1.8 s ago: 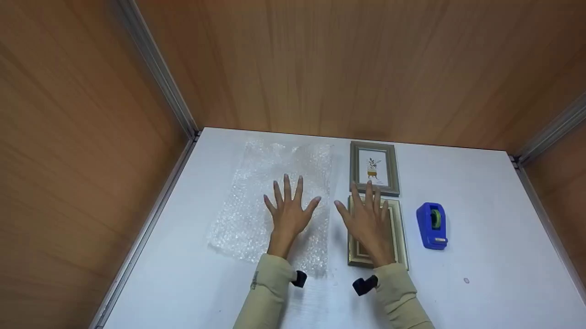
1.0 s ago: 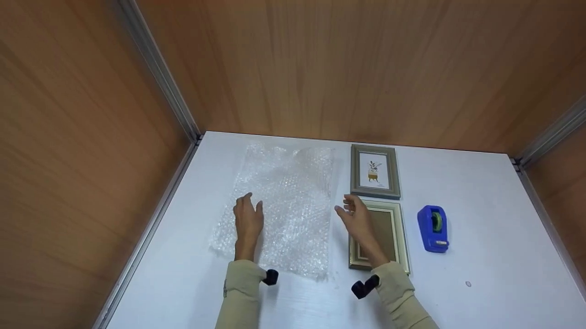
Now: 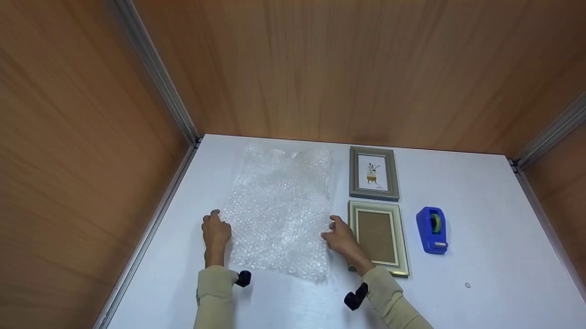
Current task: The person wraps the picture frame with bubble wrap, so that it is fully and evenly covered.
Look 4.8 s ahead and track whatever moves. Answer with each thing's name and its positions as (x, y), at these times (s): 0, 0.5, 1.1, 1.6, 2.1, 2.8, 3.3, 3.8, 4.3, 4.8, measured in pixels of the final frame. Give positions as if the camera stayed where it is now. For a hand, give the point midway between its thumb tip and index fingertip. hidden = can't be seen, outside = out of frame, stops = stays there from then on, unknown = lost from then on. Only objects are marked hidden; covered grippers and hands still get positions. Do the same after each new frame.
left hand: (215, 217) (216, 214) (218, 204) (217, 200) (233, 194) (298, 206) (324, 218) (335, 229) (345, 238) (347, 239)
right hand: (322, 225) (321, 230) (317, 235) (317, 236) (328, 224) (366, 216) (385, 220) (396, 228) (400, 237) (399, 248)

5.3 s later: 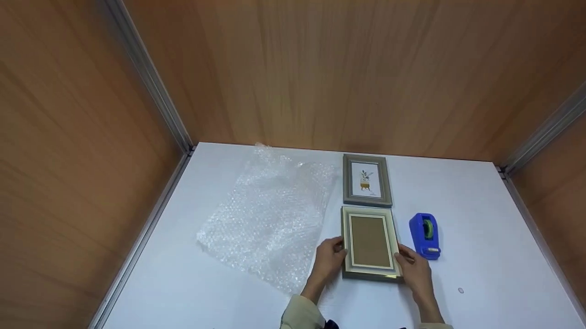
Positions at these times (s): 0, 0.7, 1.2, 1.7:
empty pale gold picture frame: (370, 242) (366, 229) (354, 220) (333, 211)
left hand: (341, 244) (336, 233) (323, 224) (303, 217)
right hand: (394, 250) (390, 238) (379, 228) (359, 220)

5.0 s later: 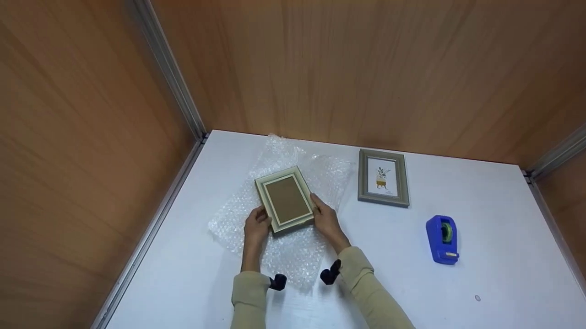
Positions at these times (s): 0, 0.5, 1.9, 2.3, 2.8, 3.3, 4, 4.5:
clear bubble wrap sheet: (253, 201) (253, 201) (320, 185) (314, 181) (306, 181) (291, 189) (289, 192) (287, 195)
left hand: (263, 211) (262, 212) (263, 213) (263, 213) (263, 213) (263, 213) (253, 212) (204, 226)
right hand: (309, 200) (319, 195) (331, 184) (319, 186) (303, 196) (296, 203) (294, 207) (292, 210)

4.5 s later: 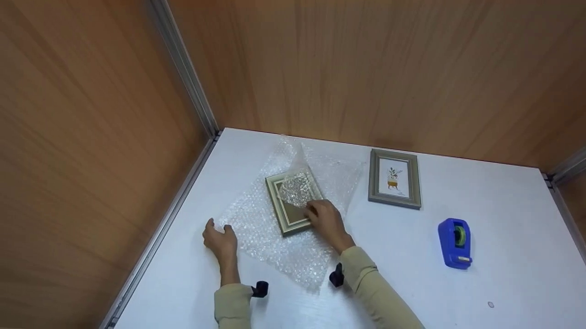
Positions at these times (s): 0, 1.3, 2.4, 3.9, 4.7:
left hand: (215, 223) (261, 205) (293, 206) (299, 217) (300, 218)
right hand: (302, 209) (303, 210) (304, 209) (322, 221) (324, 251)

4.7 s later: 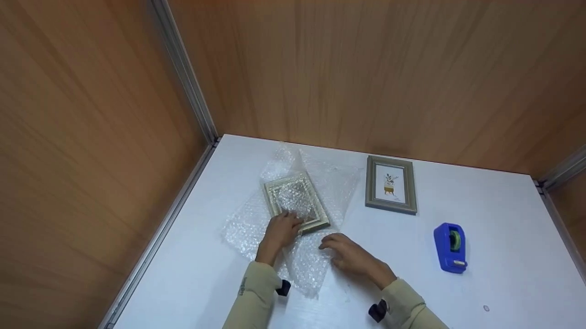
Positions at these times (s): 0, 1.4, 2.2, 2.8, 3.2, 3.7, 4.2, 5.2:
left hand: (298, 222) (290, 220) (278, 202) (271, 185) (263, 172) (260, 168) (270, 169) (296, 164)
right hand: (322, 255) (305, 212) (302, 208) (298, 207) stops

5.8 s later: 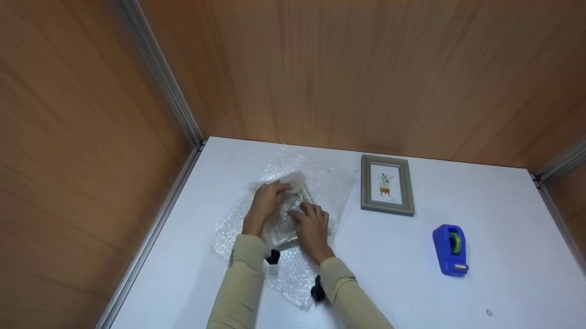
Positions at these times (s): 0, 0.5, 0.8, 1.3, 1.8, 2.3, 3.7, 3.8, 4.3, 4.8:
left hand: (284, 190) (285, 198) (285, 200) (284, 201) (283, 207) stops
right hand: (288, 215) (288, 214) (290, 213) (292, 209) (290, 211) (291, 211) (312, 216) (314, 217) (340, 223) (373, 230)

